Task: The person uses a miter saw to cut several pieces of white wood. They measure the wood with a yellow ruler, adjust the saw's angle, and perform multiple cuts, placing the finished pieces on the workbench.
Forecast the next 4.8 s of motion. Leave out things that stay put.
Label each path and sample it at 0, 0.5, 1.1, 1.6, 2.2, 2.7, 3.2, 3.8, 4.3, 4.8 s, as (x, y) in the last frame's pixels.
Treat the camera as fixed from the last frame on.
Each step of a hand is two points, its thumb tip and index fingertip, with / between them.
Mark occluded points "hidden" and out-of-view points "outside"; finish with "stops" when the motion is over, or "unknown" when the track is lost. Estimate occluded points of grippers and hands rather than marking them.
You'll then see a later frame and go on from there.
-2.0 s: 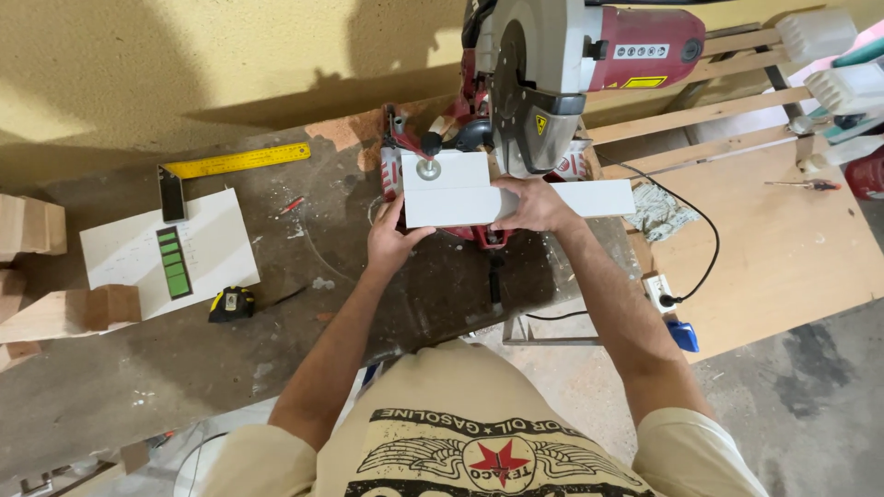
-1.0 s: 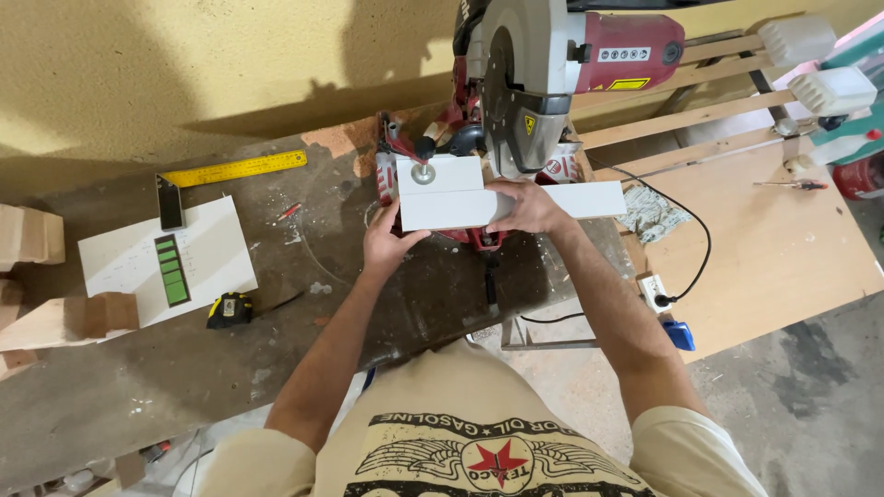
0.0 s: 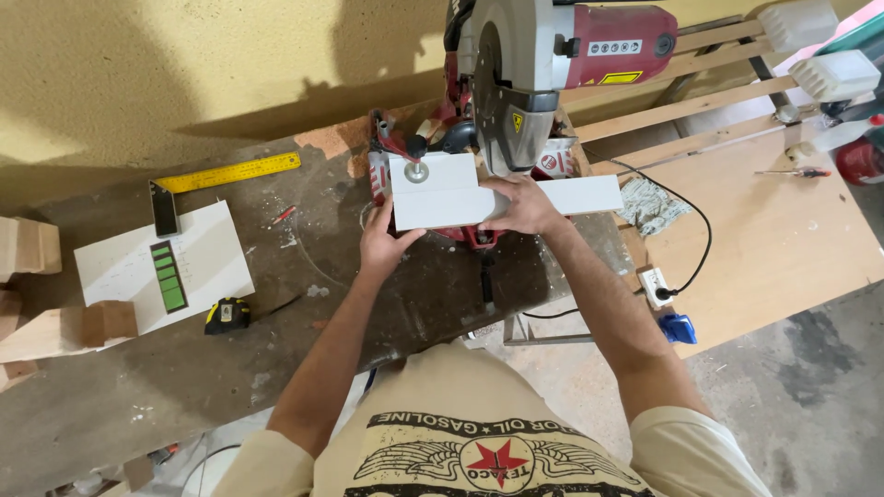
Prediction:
red and silver miter saw head: (543, 62) (543, 62) (543, 62) (543, 62) (543, 62) (543, 62) (543, 62) (543, 62) (543, 62) (538, 101)
left hand: (423, 232)/(390, 195) (406, 211)/(389, 197) (405, 209)/(390, 197) (404, 208)/(389, 198) (404, 207)/(390, 198) (402, 207)/(389, 196) (399, 206)/(386, 198) (453, 237)/(448, 191) (444, 230)/(442, 183) (445, 229)/(445, 185)
right hand: (481, 230)/(479, 187) (482, 230)/(480, 186) (484, 230)/(480, 186) (486, 231)/(482, 189) (480, 229)/(471, 187) (481, 232)/(470, 188) (479, 232)/(470, 189) (479, 232)/(471, 189) (586, 124)/(580, 124) (582, 109)/(594, 74)

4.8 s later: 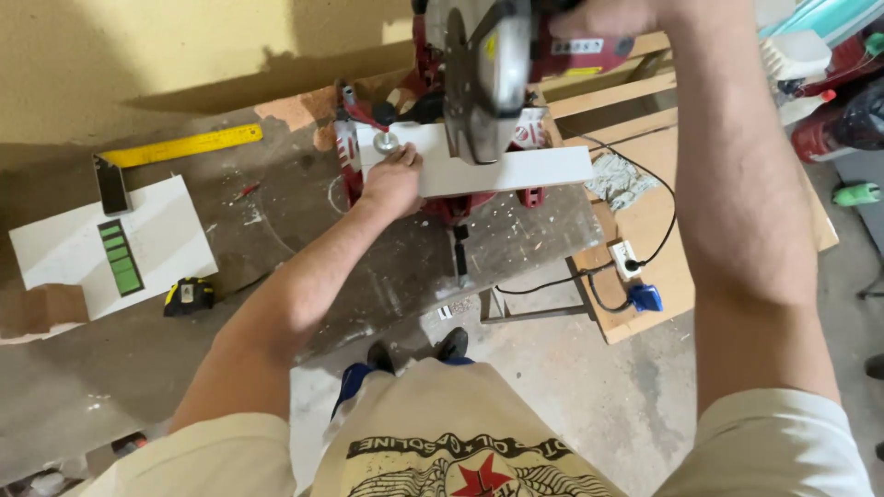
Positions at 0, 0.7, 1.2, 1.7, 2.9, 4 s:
long white wooden board: (479, 174) (462, 171) (458, 171) (458, 174) (467, 173) (456, 172)
red and silver miter saw head: (514, 55) (511, 98) (512, 102) (512, 103) (521, 96) (509, 110)
left hand: (421, 200)/(419, 155) (402, 185)/(420, 154) stops
right hand: (559, 60)/(571, 23) (539, 161)/(553, 137) (537, 172)/(548, 129) (535, 169)/(549, 132) (554, 136)/(586, 124) (528, 172)/(542, 144)

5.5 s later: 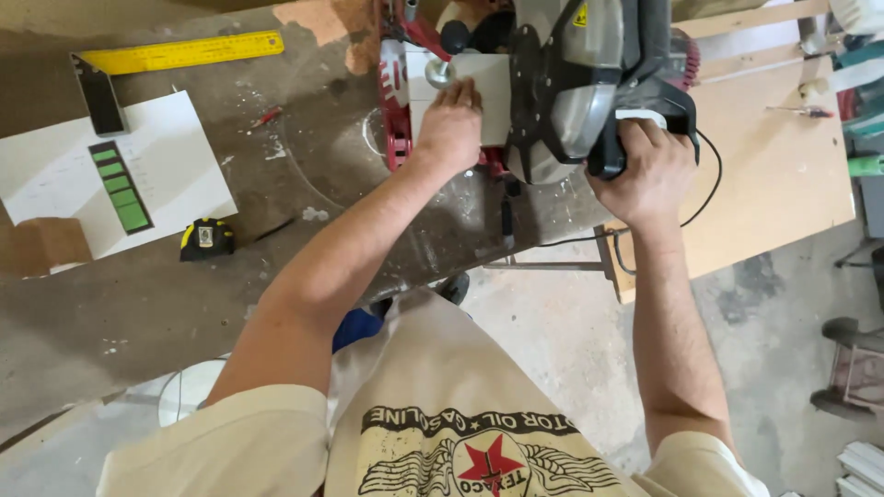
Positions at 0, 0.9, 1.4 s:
left hand: (459, 132)/(479, 92) (475, 153)/(479, 93) (470, 150)/(470, 101)
right hand: (588, 160)/(618, 134) (591, 165)/(615, 130) (572, 170)/(606, 138)

